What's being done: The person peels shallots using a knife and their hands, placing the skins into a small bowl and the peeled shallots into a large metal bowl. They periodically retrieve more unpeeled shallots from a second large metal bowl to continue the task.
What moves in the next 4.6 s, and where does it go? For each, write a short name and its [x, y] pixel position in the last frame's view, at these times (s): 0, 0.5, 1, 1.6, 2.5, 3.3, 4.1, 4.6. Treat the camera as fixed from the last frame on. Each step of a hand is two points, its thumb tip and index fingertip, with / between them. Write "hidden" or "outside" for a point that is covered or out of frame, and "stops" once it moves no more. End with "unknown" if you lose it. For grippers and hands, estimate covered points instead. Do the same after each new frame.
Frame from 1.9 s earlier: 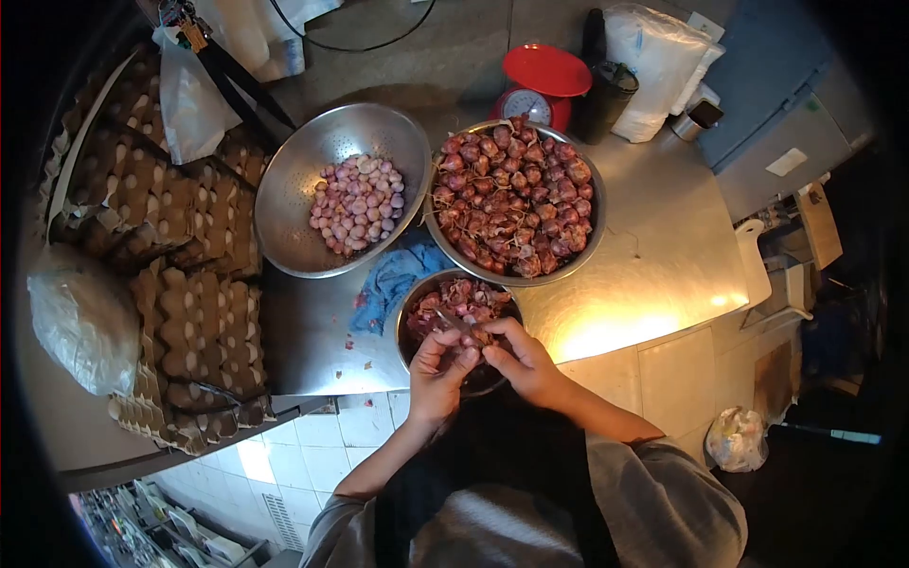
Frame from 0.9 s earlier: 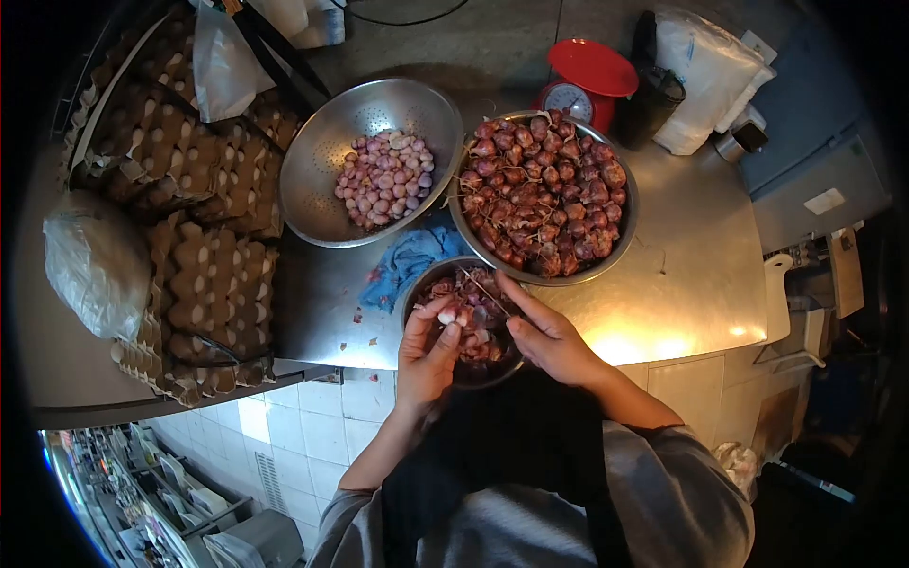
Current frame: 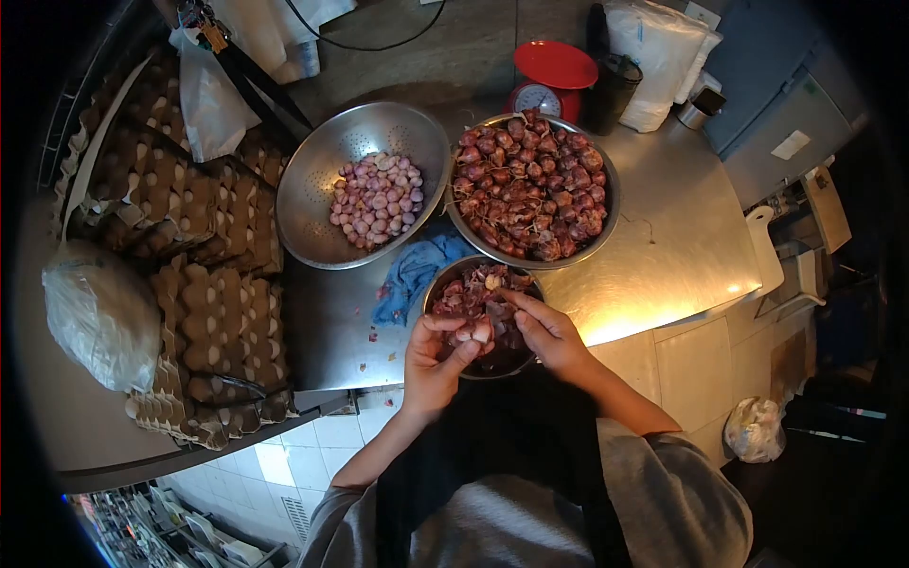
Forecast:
small paring knife: [500, 307] [496, 314] [518, 296] [502, 303] [509, 299] [494, 302] [497, 303] [486, 307]
pink shallot: [474, 332] [489, 322] [507, 318] [499, 313] [493, 315] stops
left hand: [474, 344]/[459, 325] [487, 324]/[479, 311] [507, 329]/[491, 314] [499, 323]/[481, 306] [491, 328]/[479, 309] [500, 332]/[476, 311] [488, 324]/[470, 308] [489, 326]/[478, 307]
right hand: [518, 317]/[506, 295] [528, 341]/[513, 301] [548, 318]/[525, 296] [536, 331]/[518, 294] [536, 323]/[514, 295] [531, 327]/[508, 308] stops

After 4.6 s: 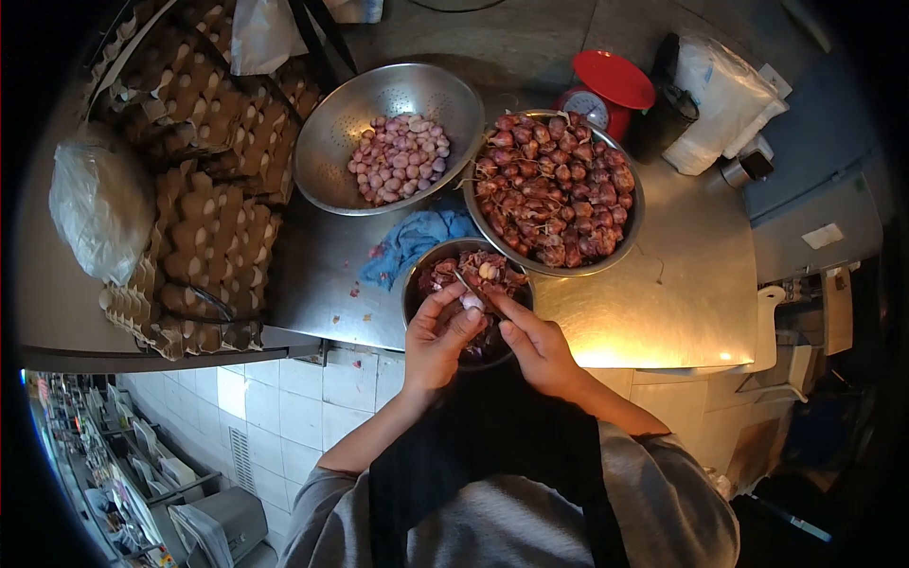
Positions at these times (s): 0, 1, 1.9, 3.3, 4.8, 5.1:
small paring knife: [472, 291] [530, 285] [497, 285] [492, 283] [495, 294] [484, 296]
pink shallot: [470, 302] [401, 311] [468, 289] [480, 300] [478, 305] [481, 308]
left hand: [468, 312]/[463, 289] [420, 296]/[415, 299] [456, 293]/[470, 289] [472, 313]/[468, 293] [466, 313]/[470, 292] [471, 317]/[474, 301]
right hand: [505, 327]/[495, 296] [543, 315]/[533, 280] [522, 328]/[506, 291] [518, 318]/[498, 290] [517, 336]/[500, 304] [511, 337]/[496, 305]

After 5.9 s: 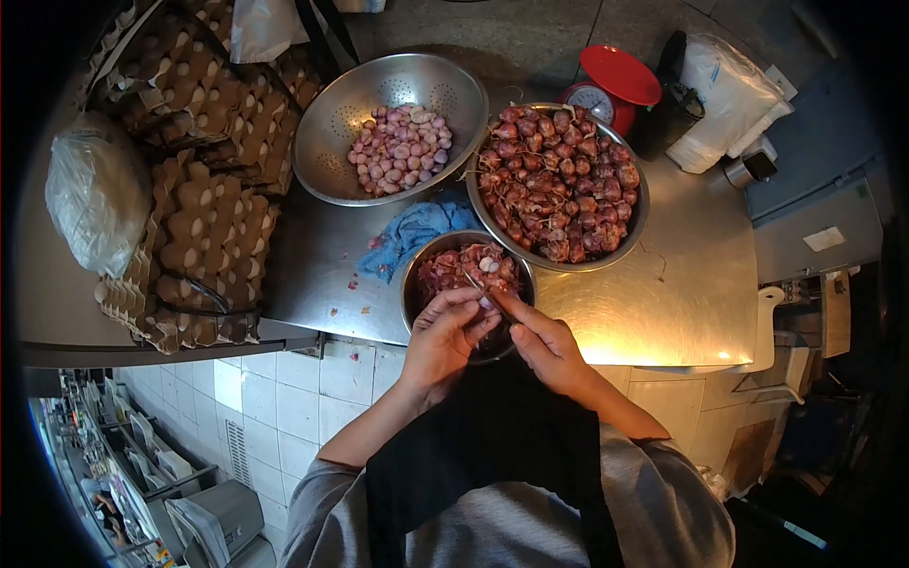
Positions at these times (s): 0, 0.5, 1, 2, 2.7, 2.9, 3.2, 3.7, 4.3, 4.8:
small paring knife: [484, 293] [500, 289] [487, 299] [490, 291] [487, 296] [487, 299] [502, 285] [484, 296] [519, 284] [531, 278]
left hand: [470, 307]/[474, 293] [475, 309]/[475, 284] [477, 308]/[474, 286] [477, 309]/[469, 284] [471, 307]/[477, 283] [473, 311]/[479, 286] [476, 308]/[482, 284] [407, 181]/[405, 166] [492, 281]/[488, 263] [434, 281]/[449, 260]
right hand: [512, 331]/[500, 298] [522, 330]/[511, 290] [515, 333]/[504, 296] [516, 326]/[505, 291] [516, 333]/[504, 294] [516, 333]/[505, 290] [526, 324]/[510, 292] [512, 331]/[498, 298] [537, 320]/[520, 301] [548, 308]/[530, 289]

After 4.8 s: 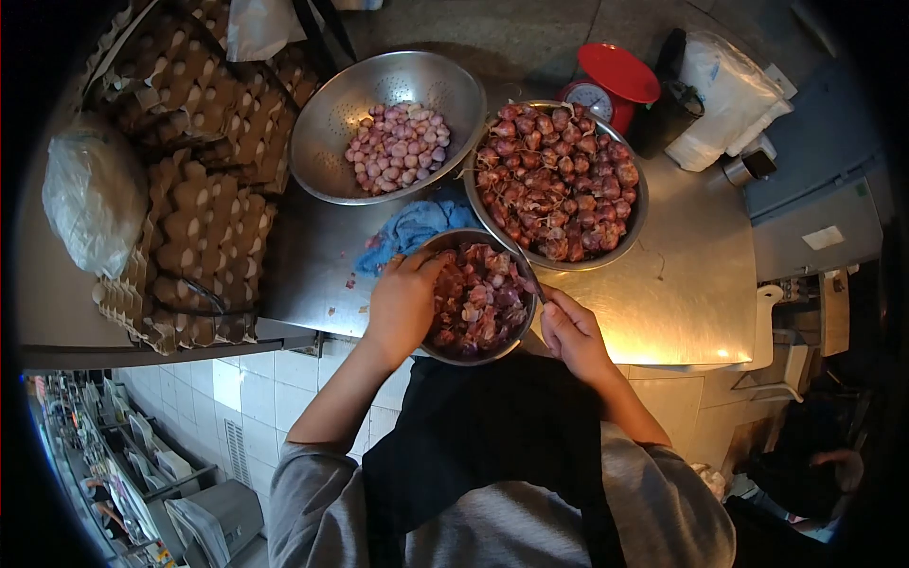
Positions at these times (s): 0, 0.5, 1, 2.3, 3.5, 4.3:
small paring knife: [530, 277] [532, 283] [481, 316] [504, 281] [487, 314] [477, 296]
pale pink shallot: [493, 263] [495, 278] [480, 300] [479, 303] [473, 306] [479, 318]
left hand: [432, 280]/[447, 259] [496, 289]/[489, 270] [479, 321]/[483, 293] [468, 313]/[476, 286] [474, 316]/[472, 283] [489, 328]/[452, 301]
right hand: [547, 307]/[529, 288] [545, 311]/[527, 290] [510, 344]/[504, 292] [527, 313]/[520, 274] [517, 343]/[511, 291] [503, 330]/[504, 296]

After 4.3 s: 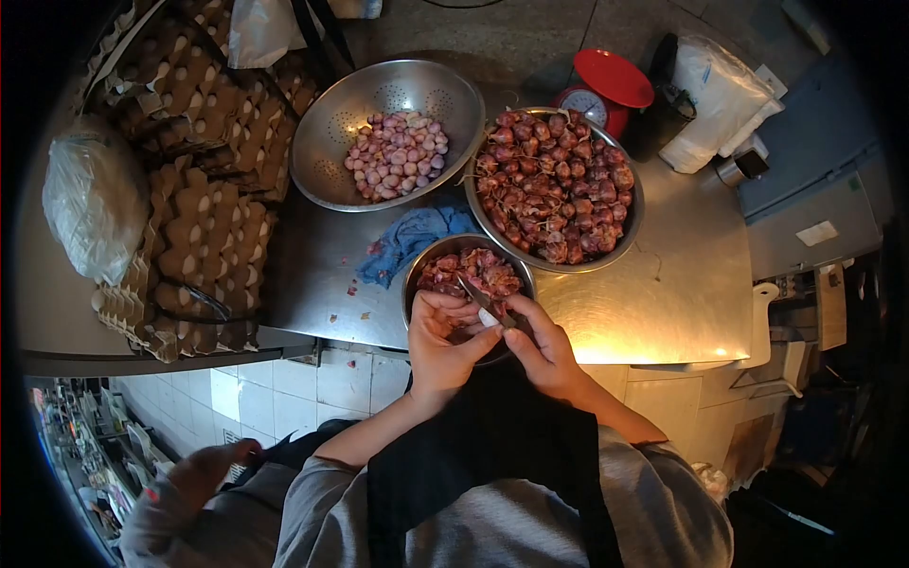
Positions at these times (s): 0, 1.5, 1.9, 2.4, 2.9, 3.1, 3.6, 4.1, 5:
small paring knife: [481, 298] [494, 297] [497, 283] [479, 305] [483, 298] [503, 285] [483, 302] [487, 307] [486, 299]
pale pink shallot: [487, 318] [483, 305] [478, 296] [473, 310] [480, 307] [483, 302] [476, 308] [475, 306] hidden
left hand: [494, 329]/[457, 304] [481, 317]/[476, 299] [472, 313]/[468, 283] [476, 320]/[470, 303] [478, 321]/[470, 302] [478, 318]/[471, 297] [477, 319]/[472, 294] [477, 316]/[471, 296] [528, 161]/[529, 152]
right hand: [508, 331]/[508, 298] [518, 325]/[503, 295] [523, 323]/[512, 284] [514, 335]/[506, 294] [517, 333]/[507, 293] [526, 318]/[516, 284] [515, 333]/[505, 294] stops

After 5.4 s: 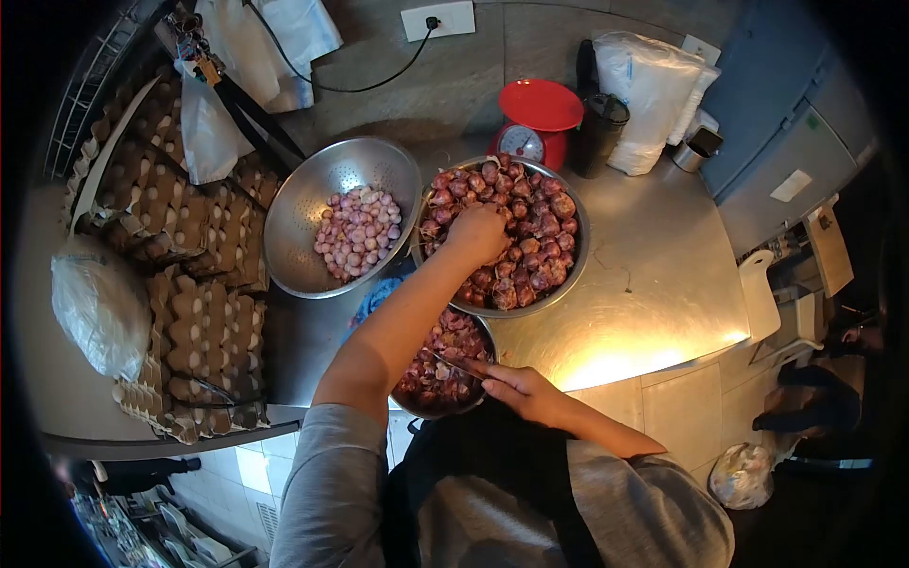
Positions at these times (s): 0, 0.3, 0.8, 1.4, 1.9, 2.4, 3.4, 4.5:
small paring knife: [447, 361] [459, 360] [445, 342] [432, 363] [440, 338] [459, 333] [429, 358] [440, 334]
red-skinned shallot: hidden [496, 229] [421, 343] [429, 372] [442, 360] [433, 364] [432, 371] [441, 359]
left hand: [504, 242]/[496, 226] [494, 238]/[493, 222] [415, 349]/[412, 330] [435, 374]/[423, 364] [432, 365]/[419, 346] [432, 371]/[423, 345] [437, 376]/[428, 357] [443, 369]/[436, 338]
right hand: [487, 387]/[473, 366] [487, 382]/[474, 362] [473, 368]/[460, 332] [461, 384]/[447, 347] [465, 365]/[456, 357] [471, 350]/[460, 333] [457, 386]/[451, 354] [469, 360]/[461, 356]

